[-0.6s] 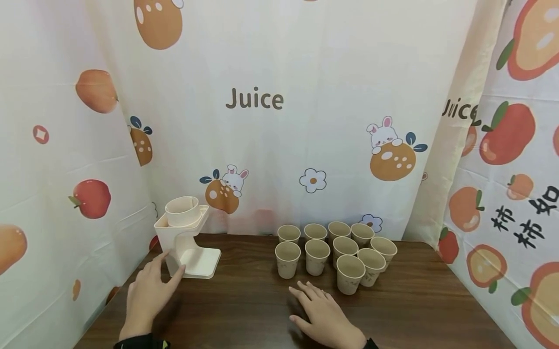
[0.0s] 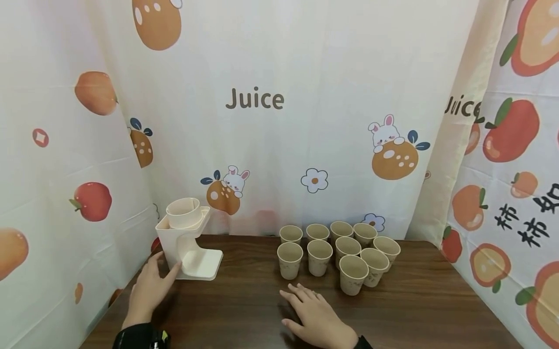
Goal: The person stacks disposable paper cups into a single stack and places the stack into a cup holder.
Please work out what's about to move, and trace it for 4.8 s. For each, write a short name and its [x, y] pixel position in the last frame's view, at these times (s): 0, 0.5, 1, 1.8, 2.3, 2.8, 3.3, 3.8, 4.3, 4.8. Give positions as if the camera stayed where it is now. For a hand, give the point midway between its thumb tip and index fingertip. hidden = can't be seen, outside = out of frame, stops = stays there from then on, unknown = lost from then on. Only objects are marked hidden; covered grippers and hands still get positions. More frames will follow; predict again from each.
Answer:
white plastic cup holder: [186, 240] [185, 240] [186, 241] [187, 243] [190, 246] [195, 249] [199, 253] [203, 256] [206, 259] [208, 261]
left hand: [166, 259] [168, 249] [167, 245] [169, 249] [173, 252] [178, 258] [182, 262] [187, 264] [191, 269] [194, 272]

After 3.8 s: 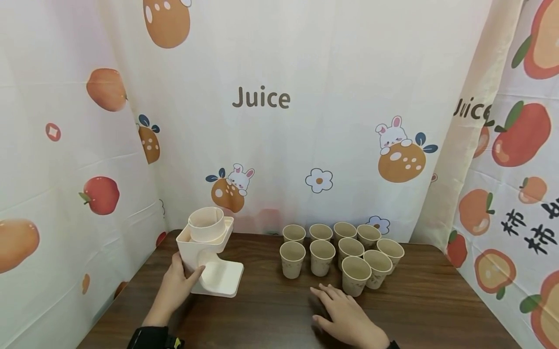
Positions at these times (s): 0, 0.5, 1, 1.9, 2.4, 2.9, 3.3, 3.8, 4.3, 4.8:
brown paper cup: [355, 275] [355, 275] [355, 275] [355, 275] [355, 275] [353, 275] [351, 276] [351, 277] [349, 279] [344, 280]
left hand: [191, 260] [194, 265] [198, 268] [190, 285] [205, 287] [221, 289] [231, 291] [241, 295] [252, 293] [263, 293]
right hand: [312, 305] [315, 306] [316, 304] [332, 278] [346, 272] [347, 268] [343, 269] [343, 269] [342, 270] [337, 273]

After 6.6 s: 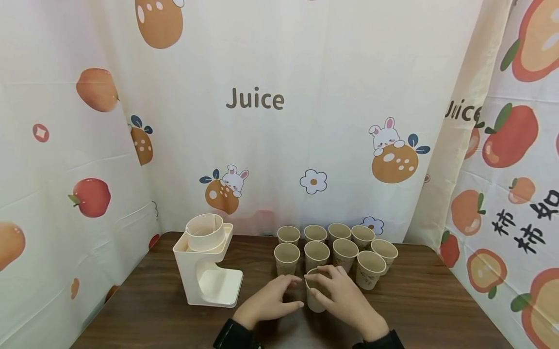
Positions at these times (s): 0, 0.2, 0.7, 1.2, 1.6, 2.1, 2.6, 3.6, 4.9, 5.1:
brown paper cup: [318, 291] [315, 293] [309, 298] [306, 301] stops
left hand: [303, 295] [305, 295] [309, 299] [313, 302] [312, 303] [312, 302] [312, 306] stops
right hand: [309, 287] [306, 291] [299, 297] [297, 299] [297, 296] [301, 291] [321, 275] [363, 260] [360, 266] [359, 269]

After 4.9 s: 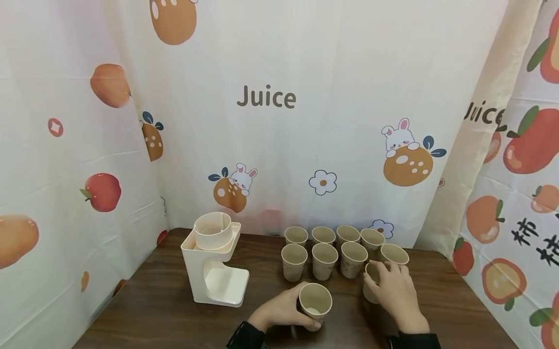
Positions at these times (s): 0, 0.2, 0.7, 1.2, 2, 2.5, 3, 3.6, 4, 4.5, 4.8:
brown paper cup: [375, 281] [373, 285] [372, 287] [369, 285] [361, 273] [350, 270] [328, 277] [318, 286] [313, 294] [312, 299] [312, 300]
right hand: [370, 271] [368, 274] [365, 275] [362, 272] [358, 262] [345, 263] [322, 273] [309, 285] [301, 295] [301, 301] [301, 301]

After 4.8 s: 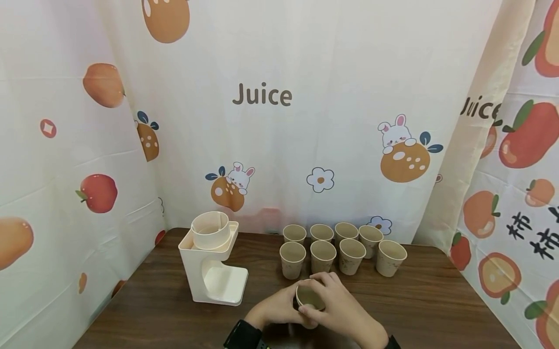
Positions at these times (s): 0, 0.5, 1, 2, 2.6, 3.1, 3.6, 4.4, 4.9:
brown paper cup: [322, 256] [322, 256] [322, 256] [322, 256] [319, 258] [319, 260] [320, 265] stops
right hand: [300, 299] [300, 297] [307, 285] [320, 253] [313, 251] [311, 252] [312, 258] [315, 260] [316, 255]

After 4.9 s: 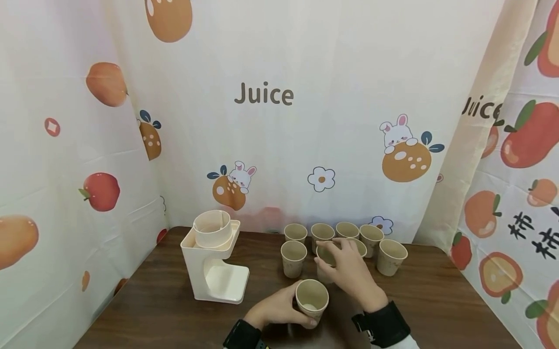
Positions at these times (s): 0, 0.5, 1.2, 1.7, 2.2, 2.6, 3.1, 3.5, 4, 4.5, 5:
brown paper cup: [327, 263] [329, 257] [328, 262] [318, 275] [313, 283] [308, 291] [306, 296] stops
right hand: [318, 254] [320, 251] [317, 257] [306, 272] [300, 283] [297, 292] [295, 297] [294, 299] [293, 294] [293, 282] [291, 264]

